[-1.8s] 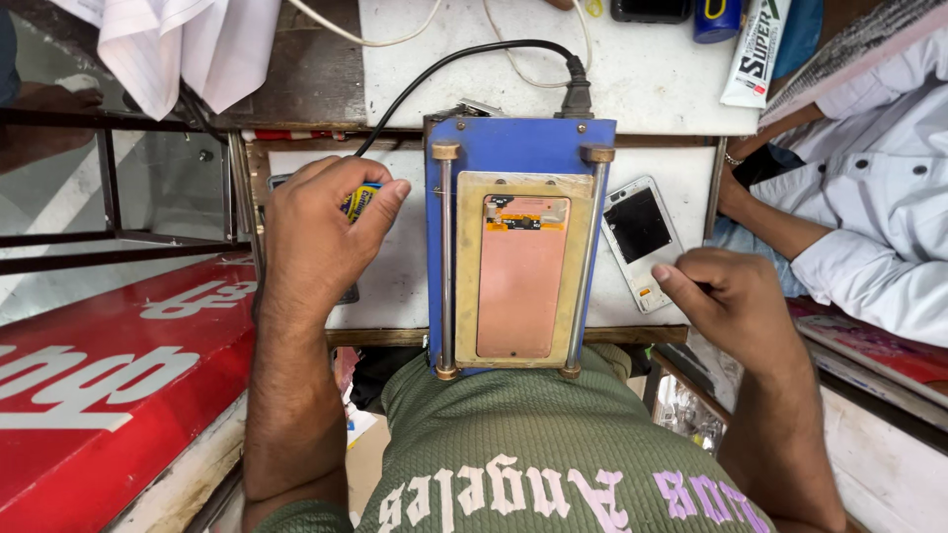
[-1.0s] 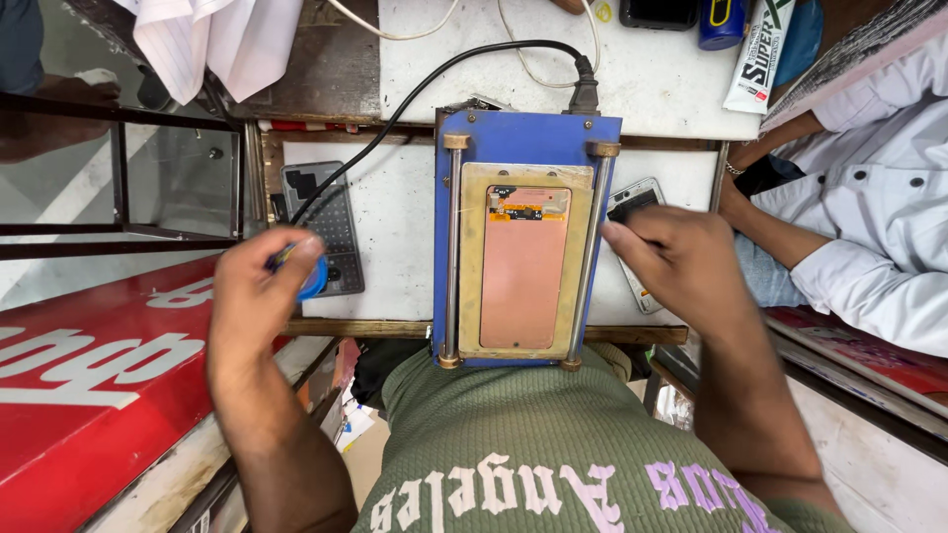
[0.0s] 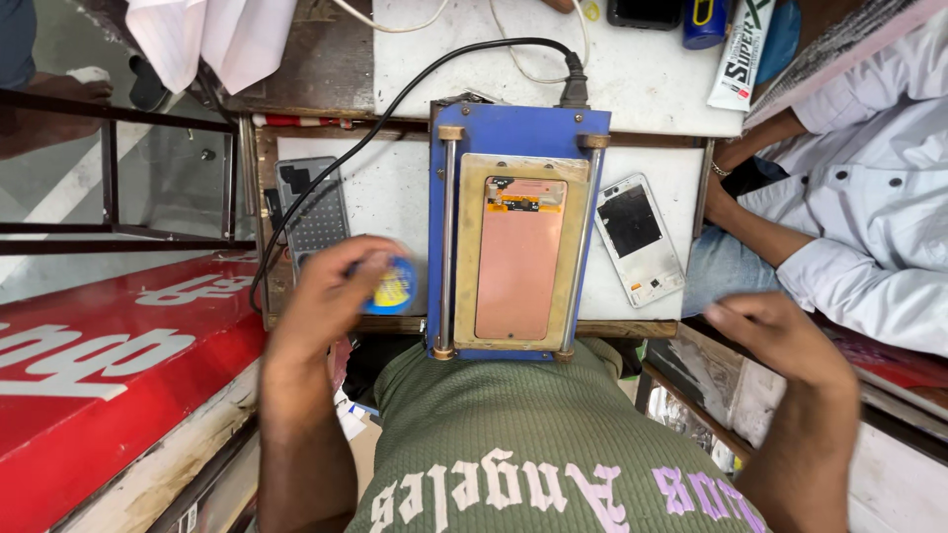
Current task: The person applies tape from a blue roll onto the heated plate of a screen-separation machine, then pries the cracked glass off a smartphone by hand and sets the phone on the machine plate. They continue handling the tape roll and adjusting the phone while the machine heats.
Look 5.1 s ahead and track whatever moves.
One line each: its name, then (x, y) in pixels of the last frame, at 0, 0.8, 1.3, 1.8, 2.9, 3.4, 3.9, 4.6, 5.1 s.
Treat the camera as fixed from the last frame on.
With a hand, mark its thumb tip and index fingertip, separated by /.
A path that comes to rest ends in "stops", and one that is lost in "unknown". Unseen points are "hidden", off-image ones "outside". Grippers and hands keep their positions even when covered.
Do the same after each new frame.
blue wire spool with yellow label: (388, 286) (374, 285) (236, 347) (355, 297) (254, 354) (351, 361) (366, 329) (320, 444) (349, 389)
left hand: (385, 260)/(397, 259) (379, 266)/(386, 258) (222, 319)/(226, 315) (367, 277)/(368, 276) (256, 323)/(261, 322) (352, 331)/(362, 335) (384, 312)/(385, 304) (341, 415)/(343, 427) (366, 365)/(369, 379)
right hand: (700, 311)/(736, 334) (717, 320)/(749, 346) (611, 250)/(652, 268) (724, 321)/(755, 350) (647, 281)/(663, 302) (692, 319)/(728, 347) (676, 371)/(701, 388) (633, 310)/(680, 323) (719, 347)/(719, 366)

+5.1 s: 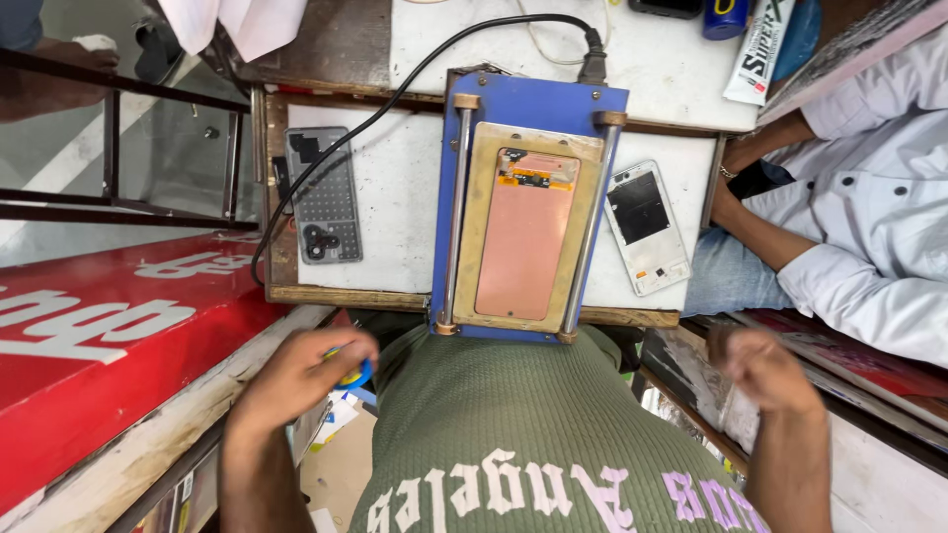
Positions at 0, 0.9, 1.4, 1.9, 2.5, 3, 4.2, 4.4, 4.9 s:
blue wire spool with yellow label: (348, 369) (377, 266) (347, 204) (312, 129) (313, 167) (249, 151) hidden hidden hidden
left hand: (367, 346)/(368, 360) (402, 270)/(402, 264) (411, 166)/(405, 156) (339, 104)/(335, 99) (321, 155)/(332, 146) (272, 123)/(273, 117) (379, 177)/(378, 168) (389, 151)/(379, 136) (402, 174)/(397, 160)
right hand: (722, 342)/(720, 362) (718, 188)/(749, 207) (704, 194)/(729, 201) (664, 226)/(688, 218) (685, 192)/(701, 189) (654, 210)/(668, 196) (770, 136)/(790, 147) (771, 161)/(779, 153) (804, 149)/(815, 160)

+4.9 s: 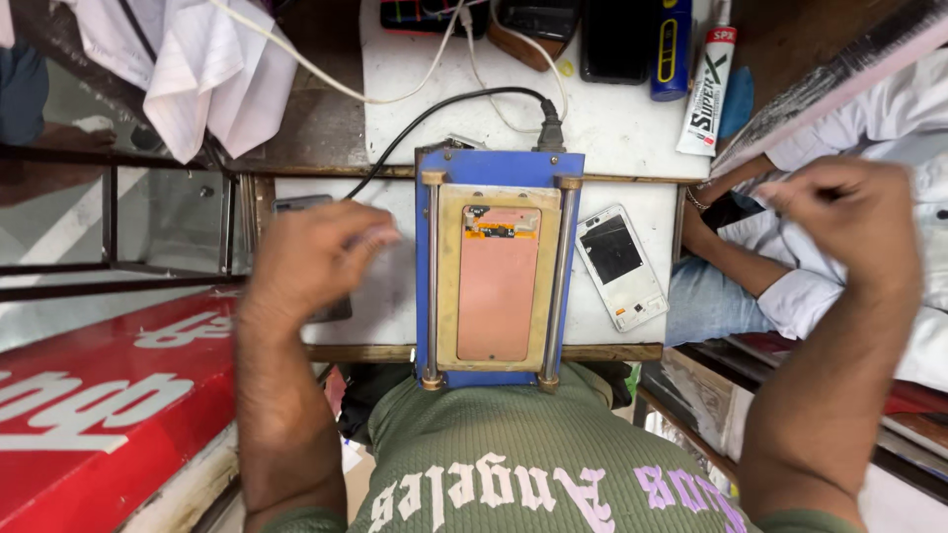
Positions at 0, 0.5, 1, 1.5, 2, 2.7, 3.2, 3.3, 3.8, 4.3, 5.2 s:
blue wire spool with yellow label: hidden (379, 238) (360, 224) (340, 210) hidden hidden (272, 193) (270, 186) (285, 171) (284, 170) (289, 186)
left hand: (384, 235)/(378, 222) (399, 231)/(391, 220) (383, 217)/(374, 203) (368, 209)/(360, 196) (320, 172)/(313, 164) (353, 178)/(344, 167) (289, 164)/(290, 163) (290, 157)/(290, 153) (303, 140)/(299, 136) (305, 144)/(299, 140) (305, 163)/(300, 155)
right hand: (756, 184)/(768, 193) (776, 176)/(791, 183) (773, 152)/(790, 164) (755, 159)/(765, 171) (722, 175)/(730, 182) (754, 160)/(762, 172) (810, 178)/(780, 179) (702, 193)/(691, 197) (613, 236)/(633, 232) (603, 241)/(623, 237) (597, 284)/(617, 297)

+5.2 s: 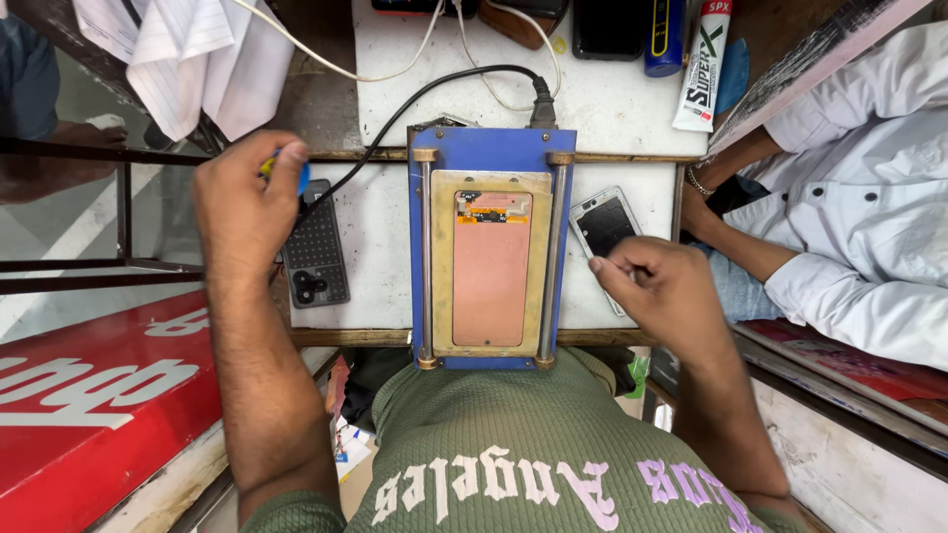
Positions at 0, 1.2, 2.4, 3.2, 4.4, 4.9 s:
blue wire spool with yellow label: (287, 173) (350, 258) (404, 295) (394, 315) (350, 483) (398, 353)
left hand: (303, 150)/(298, 143) (357, 240)/(362, 238) (408, 281)/(414, 275) (402, 296)/(410, 293) (363, 449)/(377, 465) (413, 333)/(417, 335)
right hand: (597, 267)/(617, 281) (658, 290)/(687, 315) (716, 335)/(740, 357) (728, 351)/(759, 375) (588, 276)/(617, 289) (667, 419)/(691, 437)

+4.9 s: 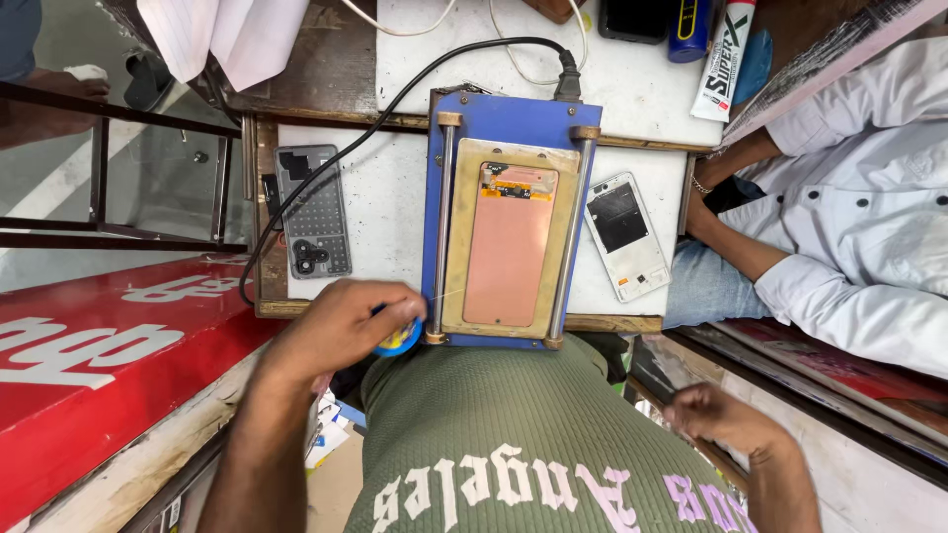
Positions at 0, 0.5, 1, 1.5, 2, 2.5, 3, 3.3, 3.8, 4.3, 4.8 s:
blue wire spool with yellow label: (396, 330) (323, 411) (350, 407) (346, 435) (279, 360) (231, 172) (240, 161) (241, 161) (203, 180) (281, 222) (274, 256)
left hand: (414, 310)/(415, 314) (338, 386)/(348, 392) (371, 383)/(369, 385) (369, 419)/(364, 423) (297, 337)/(300, 328) (234, 135)/(230, 132) (239, 126)/(239, 123) (241, 126)/(242, 123) (196, 157)/(200, 149) (284, 193)/(276, 188) (278, 226)/(275, 223)
right hand: (655, 411)/(676, 429) (690, 320)/(724, 330) (706, 332)/(731, 349) (719, 317)/(743, 331) (751, 366)/(761, 361) (695, 209)/(720, 229) (692, 208)/(717, 228) (679, 219)/(704, 231) (614, 256)/(637, 265) (650, 317)/(674, 335) (643, 321)/(672, 339)

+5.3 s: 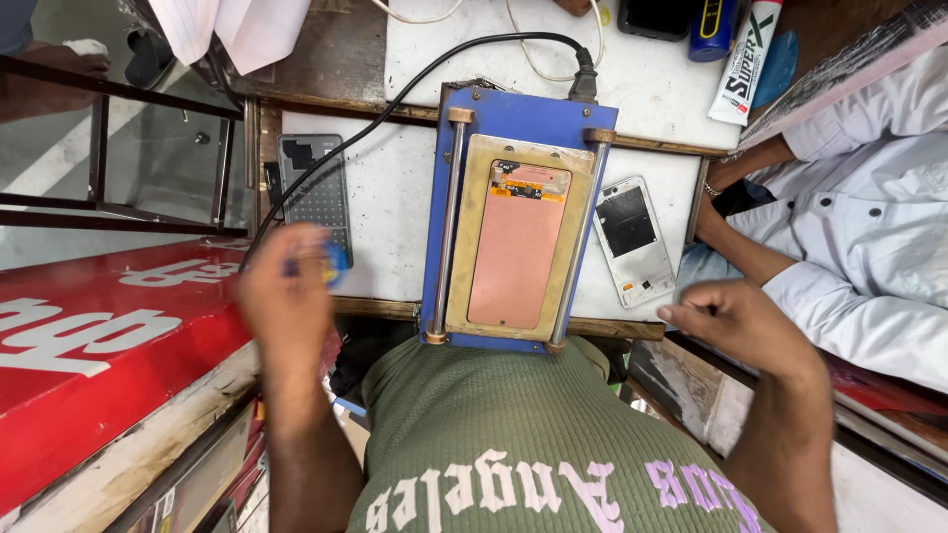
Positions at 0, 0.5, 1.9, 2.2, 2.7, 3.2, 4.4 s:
blue wire spool with yellow label: (320, 264) (386, 237) hidden hidden (376, 229) (376, 229) hidden
left hand: (308, 237)/(313, 234) (399, 223)/(384, 199) (457, 229)/(470, 204) (464, 241)/(474, 225) (468, 205)/(466, 214) (384, 190)/(396, 185) (421, 229)/(394, 245)
right hand: (664, 315)/(695, 335) (654, 366)/(669, 384) outside/(933, 367) outside/(927, 353) outside/(904, 344) (836, 286)/(799, 313) (733, 274)/(761, 312)

